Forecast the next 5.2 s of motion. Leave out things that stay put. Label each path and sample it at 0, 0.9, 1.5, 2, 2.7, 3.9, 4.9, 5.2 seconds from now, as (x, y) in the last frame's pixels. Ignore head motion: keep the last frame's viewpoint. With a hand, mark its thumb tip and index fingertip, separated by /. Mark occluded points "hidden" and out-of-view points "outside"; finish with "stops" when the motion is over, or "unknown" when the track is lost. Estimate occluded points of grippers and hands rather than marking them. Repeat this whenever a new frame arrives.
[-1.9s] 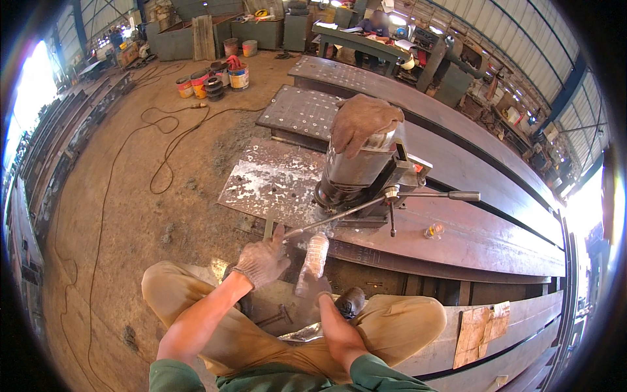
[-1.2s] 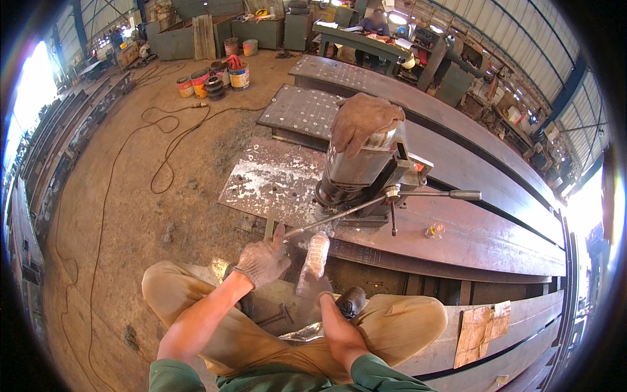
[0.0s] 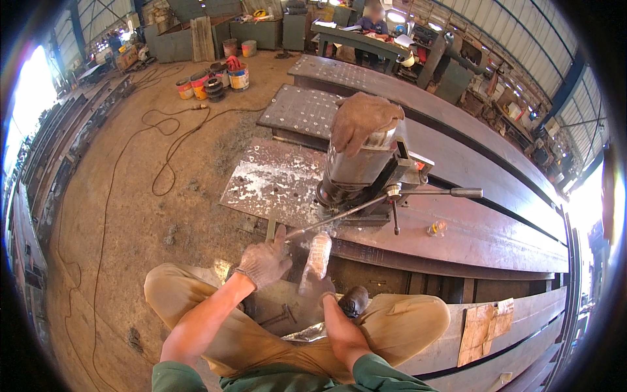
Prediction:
clear plastic bottle: (315, 264) (313, 264) (311, 265) (317, 263) (314, 264) (316, 262) (327, 259) (332, 257)
left hand: (286, 262)/(277, 223) (287, 264)/(275, 228) (285, 264)/(275, 225) (287, 263)/(278, 224) (287, 265)/(277, 227) (288, 264)/(278, 227) (302, 269)/(289, 234) (305, 261)/(291, 236)

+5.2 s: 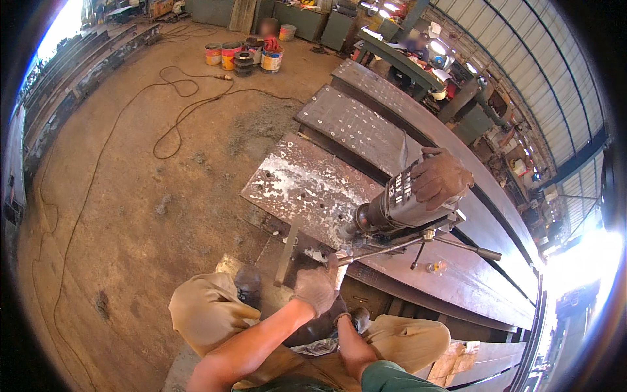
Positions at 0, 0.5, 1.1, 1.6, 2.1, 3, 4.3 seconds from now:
clear plastic bottle: (340, 273) (340, 272) (331, 277) stops
left hand: (338, 284)/(327, 256) (338, 285)/(329, 257) (331, 285)/(322, 252) (324, 279)/(314, 255) (322, 273)/(310, 252) (323, 264)/(316, 256) (324, 263)/(317, 256)
right hand: (329, 286)/(325, 288) (328, 287)/(324, 289) (327, 286)/(323, 287) (321, 285)/(321, 284) stops

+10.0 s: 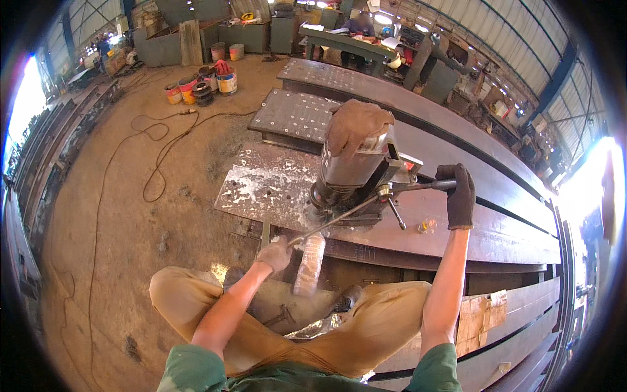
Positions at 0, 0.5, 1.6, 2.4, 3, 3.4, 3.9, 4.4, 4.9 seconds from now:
flat metal strip: (265, 235) (265, 235) (272, 229) hidden hidden (295, 237) (297, 234) (298, 232) (283, 238)
left hand: (291, 248)/(284, 243) (290, 248)/(283, 241) (278, 258)/(270, 255) (284, 251)/(284, 251) (231, 236)/(228, 238) (293, 252)/(288, 252) (260, 252)/(256, 252) (288, 251)/(286, 246) (285, 249)/(281, 247)
right hand: (461, 166)/(446, 169) (456, 168)/(447, 171) (460, 176)/(450, 180) (458, 167)/(447, 170) (455, 165)/(444, 169) (460, 170)/(449, 173) stops

